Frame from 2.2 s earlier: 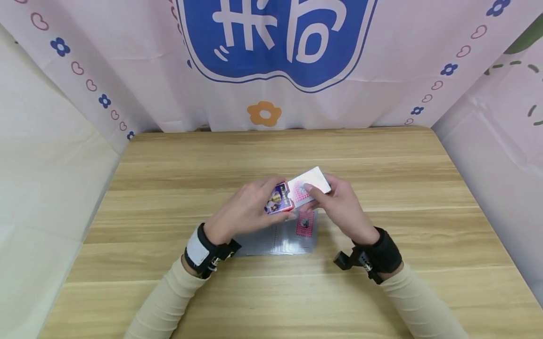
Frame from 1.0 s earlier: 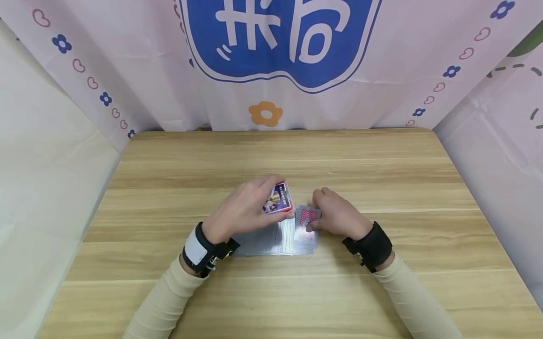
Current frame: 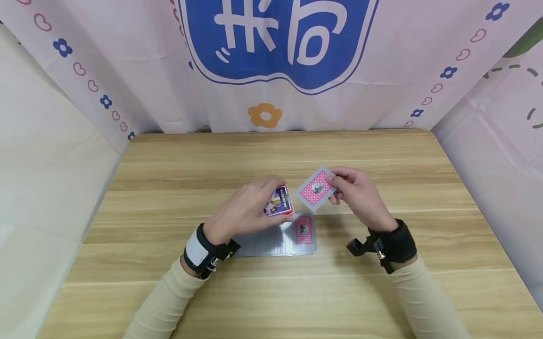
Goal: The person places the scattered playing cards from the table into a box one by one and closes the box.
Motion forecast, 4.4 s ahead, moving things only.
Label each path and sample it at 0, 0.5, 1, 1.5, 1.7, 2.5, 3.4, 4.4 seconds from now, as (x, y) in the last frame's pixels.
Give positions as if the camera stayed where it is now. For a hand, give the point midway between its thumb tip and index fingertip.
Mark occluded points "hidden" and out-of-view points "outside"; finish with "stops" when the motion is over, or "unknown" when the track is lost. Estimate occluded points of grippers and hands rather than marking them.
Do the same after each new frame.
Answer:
pink-backed playing card: (317, 188) (303, 190) hidden hidden hidden hidden hidden hidden
pink-backed playing card: (304, 230) (304, 230) (304, 230) (305, 228) (304, 228) (319, 193) (294, 202) hidden
right hand: (316, 175) (304, 183) (292, 201) (297, 228) (299, 228) (308, 186) (287, 190) (302, 220)

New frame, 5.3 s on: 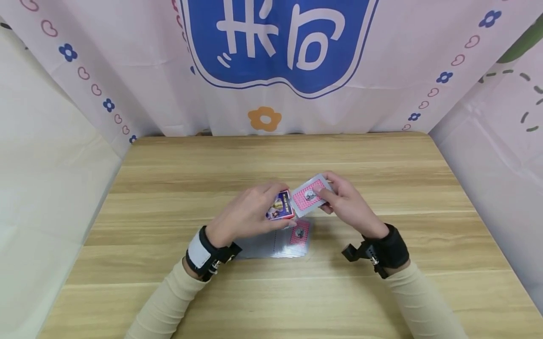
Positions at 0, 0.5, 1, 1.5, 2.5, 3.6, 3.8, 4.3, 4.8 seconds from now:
pink-backed playing card: (310, 195) (295, 199) hidden hidden hidden hidden hidden hidden hidden
pink-backed playing card: (299, 233) (299, 233) (299, 233) (303, 229) (315, 192) (294, 201) hidden hidden hidden
right hand: (305, 186) (289, 195) (289, 203) (294, 228) (305, 184) (282, 194) (285, 205) (293, 225) (299, 222)

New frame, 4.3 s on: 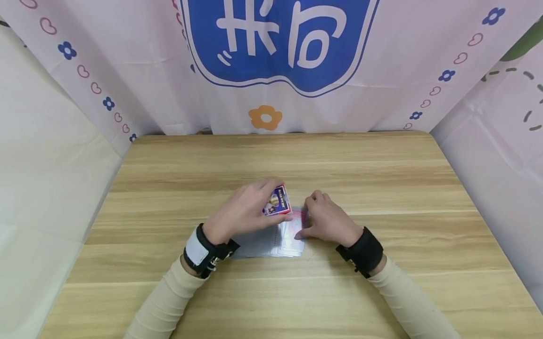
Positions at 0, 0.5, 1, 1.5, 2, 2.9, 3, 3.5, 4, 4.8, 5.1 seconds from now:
blue and red card box: (275, 202) (276, 204) (276, 204) (275, 203) (275, 204) (275, 202) (275, 203) (275, 203) (264, 202) (264, 208) (264, 207)
pink-backed playing card: (298, 223) (300, 225) (315, 188) (302, 194) (292, 198) hidden hidden hidden hidden hidden hidden
pink-backed playing card: hidden hidden (292, 231) (292, 231) (292, 231) (296, 227) (296, 227) (295, 230) (293, 223) (294, 199) (285, 202)
left hand: (281, 202) (281, 204) (281, 204) (282, 205) (280, 202) (281, 203) (281, 202) (280, 203) (270, 201) (269, 207) (270, 207)
right hand: (294, 224) (299, 221) (309, 175) (297, 184) (285, 189) (286, 229) (287, 230) (291, 226) (290, 214) (292, 191) (280, 198)

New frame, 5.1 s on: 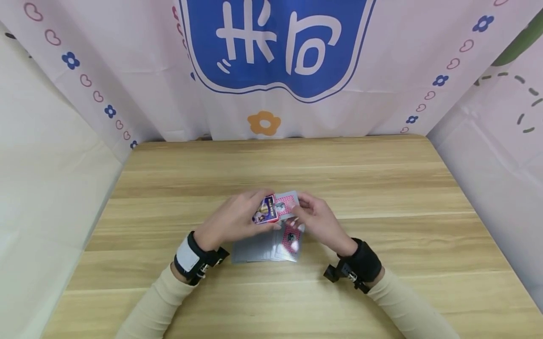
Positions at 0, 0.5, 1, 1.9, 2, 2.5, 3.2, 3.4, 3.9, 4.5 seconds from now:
pink-backed playing card: (290, 237) (290, 237) (292, 235) (295, 223) (297, 213) (297, 200) (284, 207) (279, 208) (279, 211) hidden
right hand: (279, 201) (274, 205) (284, 236) (288, 215) (290, 205) (292, 193) (273, 206) (267, 211) (274, 210) (280, 229)

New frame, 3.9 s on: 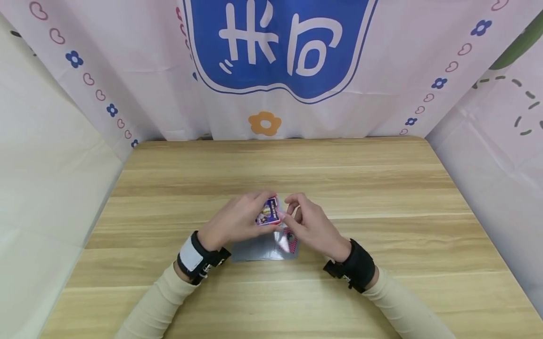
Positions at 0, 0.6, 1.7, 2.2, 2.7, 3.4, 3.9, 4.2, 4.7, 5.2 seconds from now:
pink-backed playing card: (288, 240) (289, 235) (305, 197) (297, 202) (283, 207) hidden hidden hidden hidden hidden
pink-backed playing card: hidden hidden (287, 237) (287, 237) (287, 237) (289, 233) (291, 235) (293, 225) (299, 202) (294, 203)
right hand: (275, 209) (280, 228) (297, 191) (290, 194) (278, 204) (281, 233) (289, 229) (286, 214) (298, 191) (290, 195)

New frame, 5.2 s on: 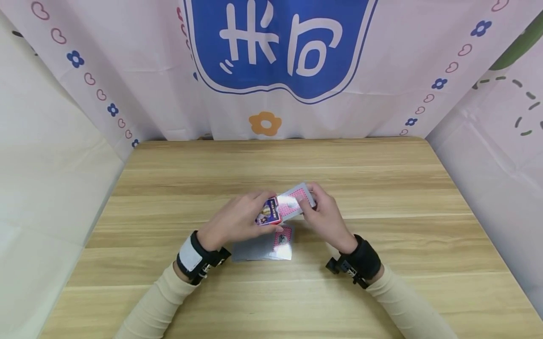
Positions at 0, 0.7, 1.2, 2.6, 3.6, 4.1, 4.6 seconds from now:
pink-backed playing card: (283, 238) (283, 238) (284, 235) (297, 199) hidden hidden hidden
pink-backed playing card: hidden hidden hidden (280, 238) (280, 238) (281, 237) (290, 222)
right hand: (290, 194) (276, 218) (278, 238) (304, 191) (277, 213) (277, 241) (285, 214)

